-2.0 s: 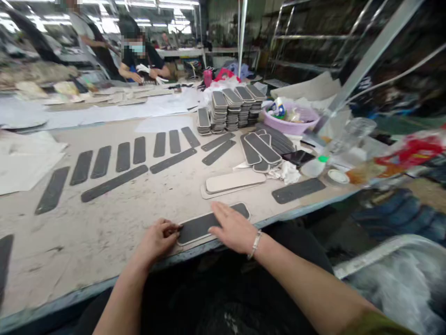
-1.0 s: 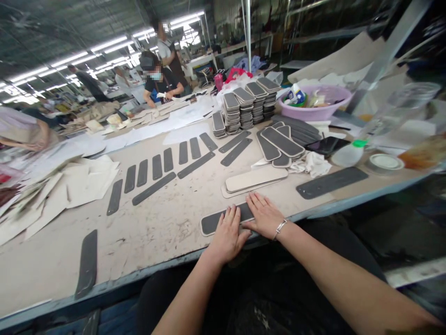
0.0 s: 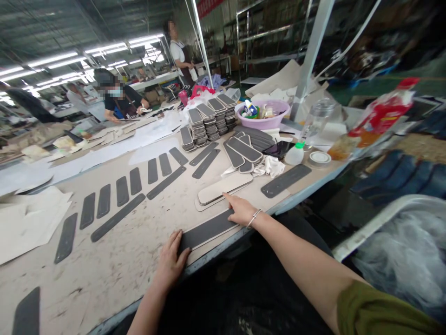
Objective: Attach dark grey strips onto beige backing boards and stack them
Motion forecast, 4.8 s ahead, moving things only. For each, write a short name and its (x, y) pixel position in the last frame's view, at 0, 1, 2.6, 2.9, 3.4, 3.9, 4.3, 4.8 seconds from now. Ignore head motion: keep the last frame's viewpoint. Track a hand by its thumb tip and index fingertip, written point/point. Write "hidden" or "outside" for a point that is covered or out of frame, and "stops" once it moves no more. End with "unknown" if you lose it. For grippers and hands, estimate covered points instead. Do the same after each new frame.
dark grey strip on beige board: (208, 230) (214, 221) (210, 163) (225, 155) stops
beige backing board: (224, 187) (224, 187) (224, 187) (224, 187) (232, 182) (202, 223) (200, 225) (202, 227)
left hand: (187, 247)/(183, 232) (195, 244)/(193, 242) (220, 160)/(215, 161) (241, 156)/(233, 156) (225, 192)/(222, 178) (196, 236)/(196, 219) (198, 178)/(197, 180) (200, 177)/(199, 178)
right hand: (229, 219)/(223, 193) (233, 180)/(235, 189) (231, 190)/(231, 190) (225, 208)/(228, 206) (222, 219)/(224, 219) (219, 218)/(219, 218) (218, 224)/(220, 225) (217, 227)/(219, 227)

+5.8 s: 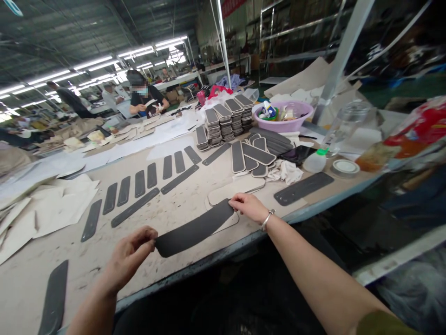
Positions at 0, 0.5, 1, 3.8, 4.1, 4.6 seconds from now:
dark grey strip: (196, 231) (204, 228) (208, 227) stops
beige backing board: (202, 234) (207, 233) (211, 230) stops
left hand: (156, 241)/(156, 242) (171, 234)/(172, 238) (172, 234)/(174, 239) (164, 240)/(162, 239) (178, 229)/(173, 231) (180, 234)/(176, 226)
right hand: (231, 203)/(231, 207) (232, 209)/(236, 216) (231, 210)/(237, 216) (183, 264)/(180, 243) (213, 242)/(218, 215) (224, 233)/(230, 209)

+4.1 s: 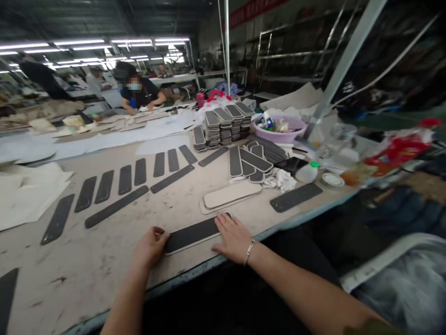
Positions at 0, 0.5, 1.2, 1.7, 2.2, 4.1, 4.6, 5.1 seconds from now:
dark grey strip: (197, 233) (200, 231) (196, 228) (203, 228) (217, 153) (246, 160) stops
beige backing board: (199, 236) (201, 235) (197, 231) (205, 232) (217, 156) (247, 162) stops
dark grey strip: (213, 156) (213, 156) (213, 156) (213, 156) hidden (214, 155) (205, 169) (202, 224)
left hand: (168, 233)/(162, 234) (171, 238)/(166, 229) (167, 235)/(165, 229) (178, 235)/(180, 234) (224, 153)/(223, 155) (205, 166)/(203, 168) (191, 177)/(189, 177) (165, 234)/(164, 232)
right hand: (209, 247)/(214, 219) (220, 238)/(226, 213) (228, 205)/(227, 204) (244, 187)/(241, 189) (228, 223)/(230, 224) unknown

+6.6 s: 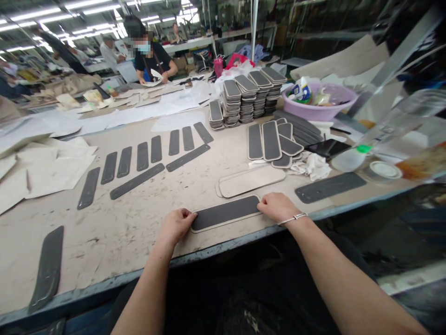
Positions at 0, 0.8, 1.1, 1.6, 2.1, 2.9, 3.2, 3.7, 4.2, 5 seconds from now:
dark grey strip: (226, 212) (223, 213) (226, 213) (220, 214) (220, 214) (224, 209) (222, 209) (203, 205) (265, 142) (265, 142)
beige backing board: (226, 216) (224, 216) (226, 216) (221, 218) (221, 218) (225, 213) (224, 213) (205, 209) (265, 144) (265, 144)
beige backing board: (252, 180) (252, 180) (252, 180) (252, 180) (252, 180) (252, 180) (252, 180) (252, 180) (252, 180) (232, 203)
left hand: (196, 214)/(191, 222) (197, 213)/(192, 221) (196, 214)/(189, 218) (197, 213)/(190, 213) (196, 212)/(188, 212) (213, 222)/(208, 205) (208, 217)/(206, 205) (212, 202)/(202, 202) (266, 154)/(251, 147) (223, 217)/(224, 197)
right hand: (262, 204)/(265, 210) (261, 206)/(264, 209) (261, 206)/(264, 210) (244, 203)/(244, 194) (239, 225)/(243, 199) (243, 215)/(249, 193) (258, 199)/(253, 194) (254, 238)/(244, 227) (248, 248)/(240, 237) (241, 256)/(238, 246)

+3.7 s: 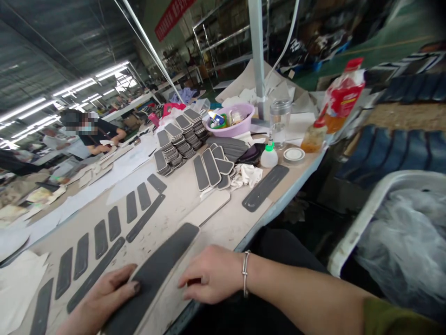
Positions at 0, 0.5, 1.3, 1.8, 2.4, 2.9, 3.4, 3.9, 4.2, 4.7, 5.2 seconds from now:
dark grey strip: (155, 274) (208, 170) stops
beige backing board: (157, 277) (208, 172) stops
dark grey strip: (145, 218) (145, 218) (145, 218) (145, 218) (145, 218) (154, 267) (173, 278) (184, 281) (184, 280) (189, 274) (188, 278)
beige backing board: (208, 208) (208, 208) (192, 249) (182, 282) (182, 282) (184, 286) stops
left hand: (144, 279)/(142, 280) (200, 189)/(191, 186) (181, 274)/(180, 249) (129, 250)/(130, 250) (131, 241)/(128, 244) (111, 331)/(112, 329) (129, 327)/outside (147, 312)/(149, 322) (146, 314)/(149, 324) (152, 309)/(151, 324) (154, 307)/(153, 321)
right hand: (185, 299)/(180, 288) (197, 306)/(194, 293) (197, 316)/(197, 303) (194, 292)/(193, 289) (192, 275)/(189, 273) (193, 229)/(192, 217) (199, 235)/(201, 238) (205, 242)/(208, 241) stops

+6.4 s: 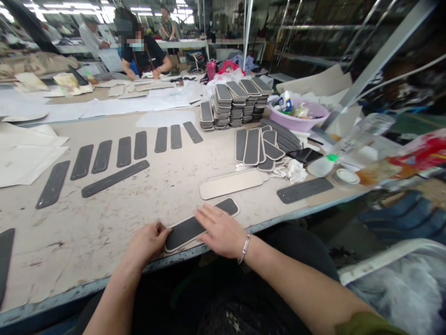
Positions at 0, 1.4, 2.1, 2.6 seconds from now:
dark grey strip: (201, 224) (207, 218) (208, 227) (242, 138)
beige backing board: (201, 228) (207, 222) (208, 230) (243, 141)
left hand: (171, 228)/(164, 237) (185, 243)/(182, 218) (190, 228)/(181, 227) (237, 133)/(232, 128)
right hand: (200, 237)/(197, 213) (219, 227)/(226, 200) (233, 221)/(229, 216) (226, 249)/(228, 246)

